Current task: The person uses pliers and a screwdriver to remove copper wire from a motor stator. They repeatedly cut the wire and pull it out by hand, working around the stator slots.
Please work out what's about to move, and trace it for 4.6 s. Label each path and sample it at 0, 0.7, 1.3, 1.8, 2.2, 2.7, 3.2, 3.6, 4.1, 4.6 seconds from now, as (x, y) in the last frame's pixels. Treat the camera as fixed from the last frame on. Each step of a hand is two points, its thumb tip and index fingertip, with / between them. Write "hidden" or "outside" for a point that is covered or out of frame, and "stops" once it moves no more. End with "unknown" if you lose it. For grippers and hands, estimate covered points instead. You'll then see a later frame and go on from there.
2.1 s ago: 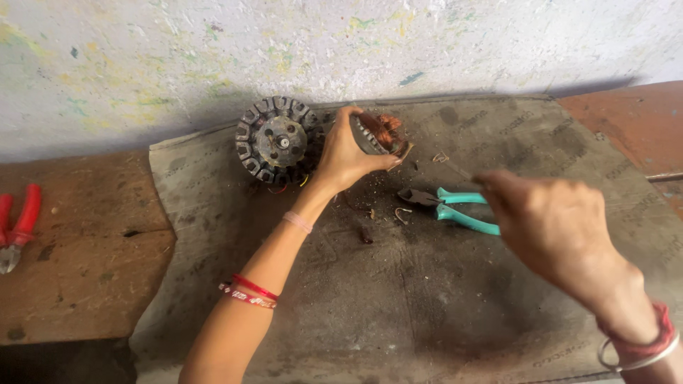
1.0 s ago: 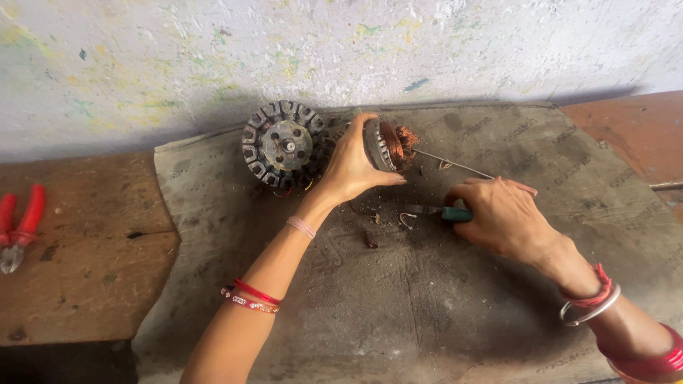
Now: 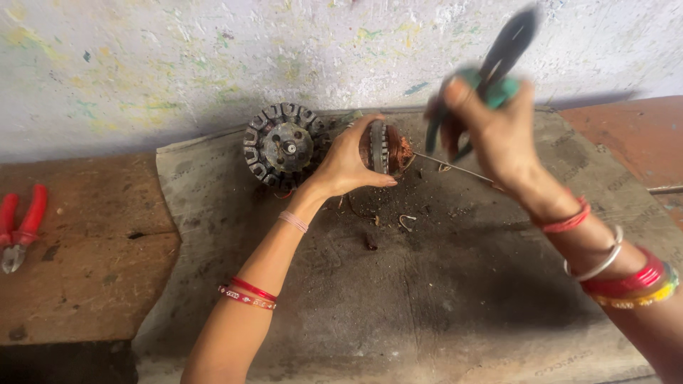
teal-handled cutting pliers: (482, 87) (460, 73) (479, 60) (528, 19) (520, 30) (591, 22) (581, 35) (563, 51) (562, 49) (461, 104)
left hand: (394, 185)/(383, 117) (398, 188)/(395, 125) (391, 188)/(394, 124) (385, 188)/(389, 124) (384, 190)/(391, 127) (385, 191)/(392, 128) (386, 192)/(391, 129) (388, 194)/(393, 129) stops
right hand: (451, 84)/(440, 107) (456, 43)/(445, 71) (437, 60)/(432, 73) (476, 32)/(466, 52) (468, 41)/(454, 54) (512, 36)/(498, 52) (488, 68)/(479, 75) (481, 74)/(475, 76) (484, 63)/(469, 83) (416, 91)/(411, 99)

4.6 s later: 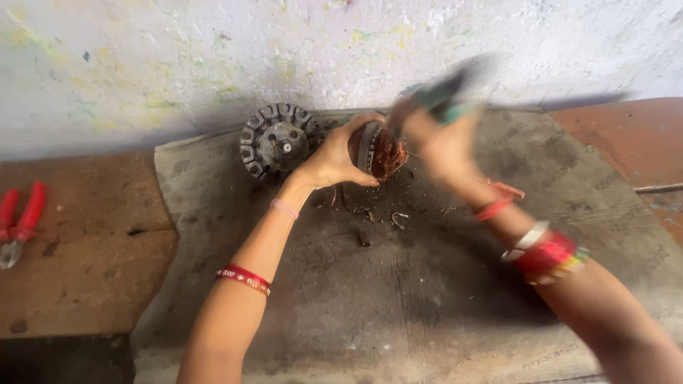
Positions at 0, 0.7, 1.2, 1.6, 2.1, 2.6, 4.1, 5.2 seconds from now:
small stator with copper windings: (382, 150) (372, 144) (368, 143) (373, 148) (374, 149) (369, 148) (364, 139) (369, 142)
teal-handled cutting pliers: (443, 99) (459, 149) (434, 153) (422, 162) (421, 162) (423, 162) (405, 179) (401, 180)
left hand: (378, 186)/(386, 127) (354, 165)/(372, 119) (361, 170)/(374, 126) (355, 140)/(369, 114) (356, 134)/(367, 113) (367, 146)/(374, 112) (364, 149)/(364, 142) (360, 150)/(364, 149)
right hand: (401, 87)/(396, 95) (442, 156)/(440, 165) (438, 163)/(417, 174) (426, 170)/(408, 180) (426, 170)/(409, 179) (427, 170)/(411, 181) (417, 187)/(404, 204) (412, 196)/(410, 209)

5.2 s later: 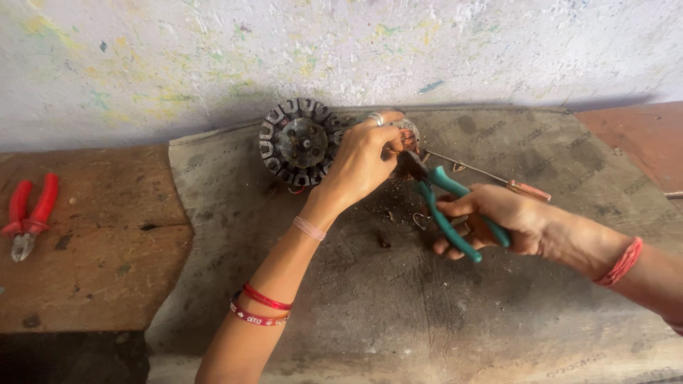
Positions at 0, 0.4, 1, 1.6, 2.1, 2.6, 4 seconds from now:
teal-handled cutting pliers: (435, 187) (436, 192) (458, 198) stops
left hand: (390, 153)/(395, 152) (394, 154)/(396, 150) (398, 155)/(394, 148) (402, 148)/(401, 137) (391, 126)/(391, 128) (377, 115)/(378, 117) (400, 140)/(389, 135)
right hand: (445, 204)/(442, 216) (422, 221)/(439, 224) (457, 217)/(474, 189) (407, 151)/(415, 133) (415, 136)/(416, 115) (436, 118)/(442, 109) (412, 128)/(413, 121)

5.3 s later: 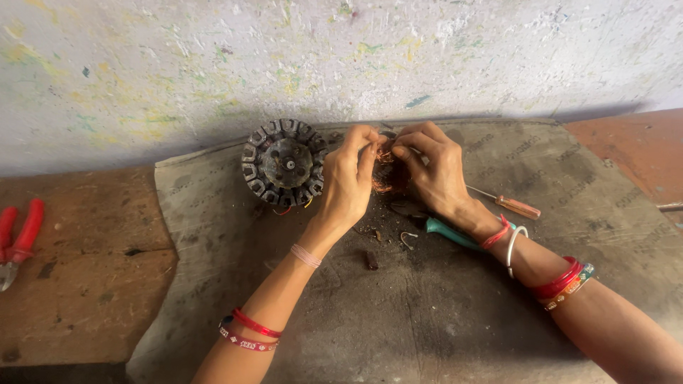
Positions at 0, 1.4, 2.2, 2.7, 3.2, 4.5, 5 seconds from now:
teal-handled cutting pliers: (437, 224) (437, 224) (437, 224) (437, 224) (443, 225) (423, 201) (419, 200)
left hand: (372, 143)/(374, 138) (379, 163)/(381, 151) (378, 158)/(378, 151) (372, 159)/(376, 150) (375, 162)/(380, 148) (374, 161)/(379, 145) (375, 162)/(378, 153)
right hand: (399, 150)/(399, 144) (393, 171)/(396, 132) (398, 164)/(396, 131) (438, 241)/(439, 195) (473, 243)/(481, 225) (420, 198)/(421, 212) (410, 201)/(418, 217)

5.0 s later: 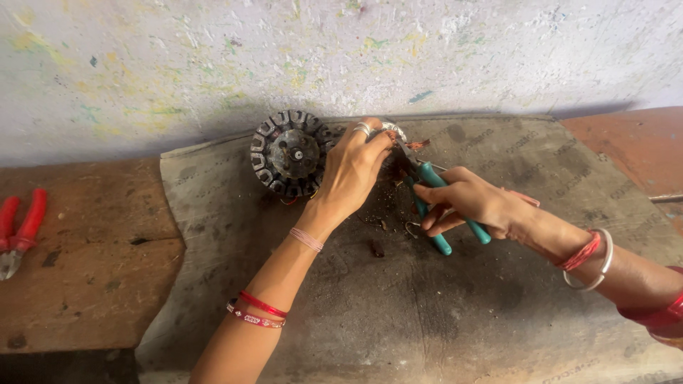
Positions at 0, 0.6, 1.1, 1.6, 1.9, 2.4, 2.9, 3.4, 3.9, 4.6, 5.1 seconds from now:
teal-handled cutting pliers: (427, 185) (421, 189) (428, 186) (427, 192) (430, 189) (426, 190) (465, 176) (477, 190) stops
left hand: (384, 150)/(387, 140) (388, 149)/(391, 140) (390, 153)/(392, 149) (385, 150)/(389, 151) (388, 150)/(393, 146) (389, 152)/(391, 147) (388, 150)/(382, 152) (373, 133)/(371, 138) (378, 135)/(376, 141) (387, 154)/(373, 146) (379, 134)/(378, 140)
right hand: (418, 187)/(425, 203) (422, 206)/(411, 207) (425, 192)/(417, 204) (420, 201)/(416, 209) (419, 210)/(423, 220) (407, 214)/(432, 222) (455, 201)/(465, 206) (389, 154)/(399, 114) (409, 122)/(409, 102) (402, 148)/(408, 141) (411, 135)/(416, 124)

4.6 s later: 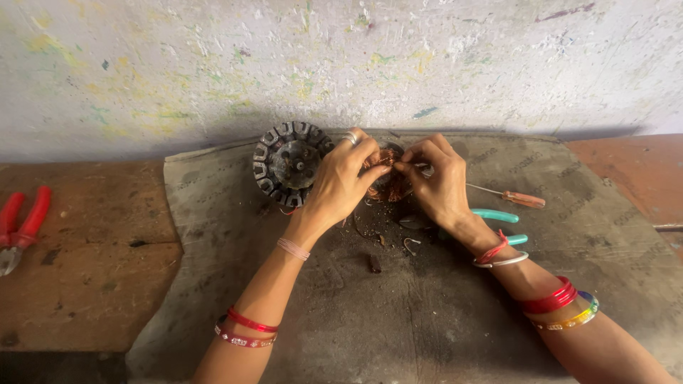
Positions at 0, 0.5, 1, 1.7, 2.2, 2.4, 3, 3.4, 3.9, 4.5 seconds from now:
small stator with copper windings: (390, 174) (391, 170) (390, 169) (393, 166) (403, 164) (401, 166) (402, 167) (402, 168) (399, 169) (394, 169)
left hand: (385, 170)/(372, 161) (379, 150)/(377, 156) (379, 152)/(385, 153) (380, 157)/(379, 147) (397, 171)/(397, 158) (386, 159)/(389, 152) (395, 165)/(394, 150) (393, 161)/(392, 151) (396, 165)/(393, 153) (393, 167)/(393, 152)
right hand: (401, 165)/(407, 158) (410, 152)/(416, 141) (404, 163)/(402, 146) (398, 173)/(410, 124) (395, 178)/(408, 128) (388, 181)/(404, 131) (398, 176)/(408, 127) (390, 181)/(408, 133) (393, 181)/(407, 129) (398, 171)/(399, 130)

